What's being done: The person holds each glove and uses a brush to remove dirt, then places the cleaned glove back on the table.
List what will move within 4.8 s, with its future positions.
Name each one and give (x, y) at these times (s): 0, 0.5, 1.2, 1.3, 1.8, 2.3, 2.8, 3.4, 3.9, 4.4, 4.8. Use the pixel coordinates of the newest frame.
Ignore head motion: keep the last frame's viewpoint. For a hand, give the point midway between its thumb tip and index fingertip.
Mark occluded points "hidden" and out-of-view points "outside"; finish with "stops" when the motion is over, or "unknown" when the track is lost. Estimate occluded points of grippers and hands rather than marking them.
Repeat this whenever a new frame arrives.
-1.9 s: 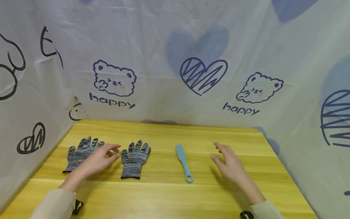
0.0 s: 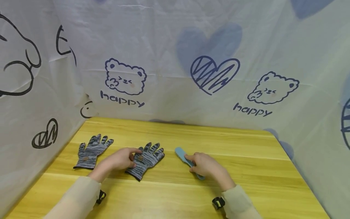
gray striped knit glove: (145, 161) (147, 159) (151, 155) (151, 155) (154, 153) (161, 145) (179, 133) (182, 135) stops
light blue cleaning brush: (189, 162) (190, 162) (190, 163) (190, 163) (193, 157) (195, 135) (198, 128) (190, 133) (188, 135) (190, 135) (193, 133)
left hand: (140, 157) (140, 152) (142, 151) (142, 150) (146, 148) (156, 139) (172, 130) (179, 131) (178, 131) (176, 129) (174, 128)
right hand: (185, 160) (186, 160) (187, 160) (187, 161) (190, 152) (194, 135) (196, 129) (190, 134) (188, 137) (191, 136) (194, 134)

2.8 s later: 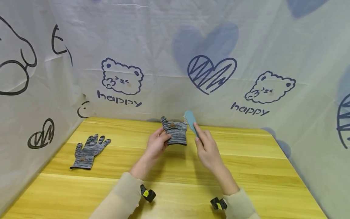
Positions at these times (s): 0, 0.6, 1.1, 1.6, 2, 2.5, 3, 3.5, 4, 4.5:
light blue cleaning brush: (195, 128) (187, 133) (185, 135) (188, 135) (190, 133) (188, 132) (188, 134) (194, 130) (186, 133) (186, 135)
right hand: (193, 129) (187, 134) (185, 137) (188, 136) (191, 134) (189, 134) (188, 135) (194, 131) (187, 135) (186, 136)

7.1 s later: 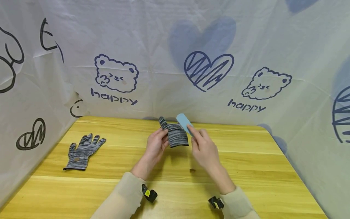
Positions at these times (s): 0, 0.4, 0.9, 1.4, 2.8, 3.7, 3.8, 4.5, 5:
gray striped knit glove: (176, 134) (175, 134) (176, 133) (173, 130) stops
light blue cleaning brush: (189, 128) (181, 134) (183, 133) (195, 128) (183, 132) (191, 128) (188, 129) (182, 132) (183, 132)
right hand: (188, 131) (182, 136) (185, 134) (193, 130) (183, 134) (190, 130) (188, 131) (182, 134) (184, 133)

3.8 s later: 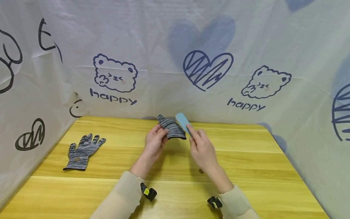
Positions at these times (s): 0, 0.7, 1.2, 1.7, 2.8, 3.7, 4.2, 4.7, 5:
gray striped knit glove: (173, 128) (171, 128) (171, 128) (173, 127) (170, 126) (172, 126) (178, 131) stops
light blue cleaning brush: (188, 128) (182, 131) (183, 131) (188, 129) (183, 130) (198, 125) (192, 126) (189, 130) (188, 130)
left hand: (167, 125) (169, 125) (170, 127) (170, 127) (168, 124) (168, 125) (174, 128) stops
right hand: (187, 130) (182, 133) (183, 133) (188, 130) (184, 132) (192, 128) (183, 133) (179, 138) (181, 139)

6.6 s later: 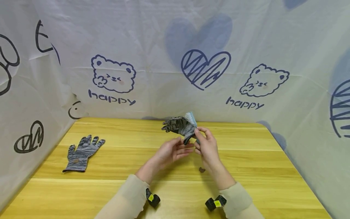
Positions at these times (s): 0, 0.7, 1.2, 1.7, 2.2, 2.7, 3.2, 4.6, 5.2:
gray striped knit glove: (182, 127) (180, 127) (179, 126) (179, 128) (173, 126) (173, 126) (174, 127) stops
light blue cleaning brush: (195, 127) (194, 127) (193, 128) (192, 129) (192, 125) (181, 130) (181, 132) (187, 127) (181, 131)
left hand: (183, 138) (176, 130) (176, 130) (174, 130) (170, 127) stops
right hand: (194, 128) (192, 129) (188, 133) (191, 131) (191, 125) (181, 132) (181, 133) (187, 129) (182, 133)

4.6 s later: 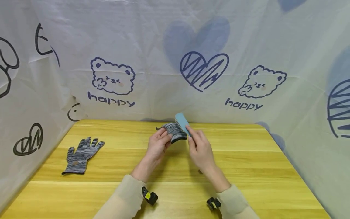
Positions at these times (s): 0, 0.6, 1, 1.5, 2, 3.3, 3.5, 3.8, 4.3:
light blue cleaning brush: (186, 128) (180, 132) (182, 131) (183, 131) (185, 130) (182, 129) (181, 131) (182, 130) (188, 129)

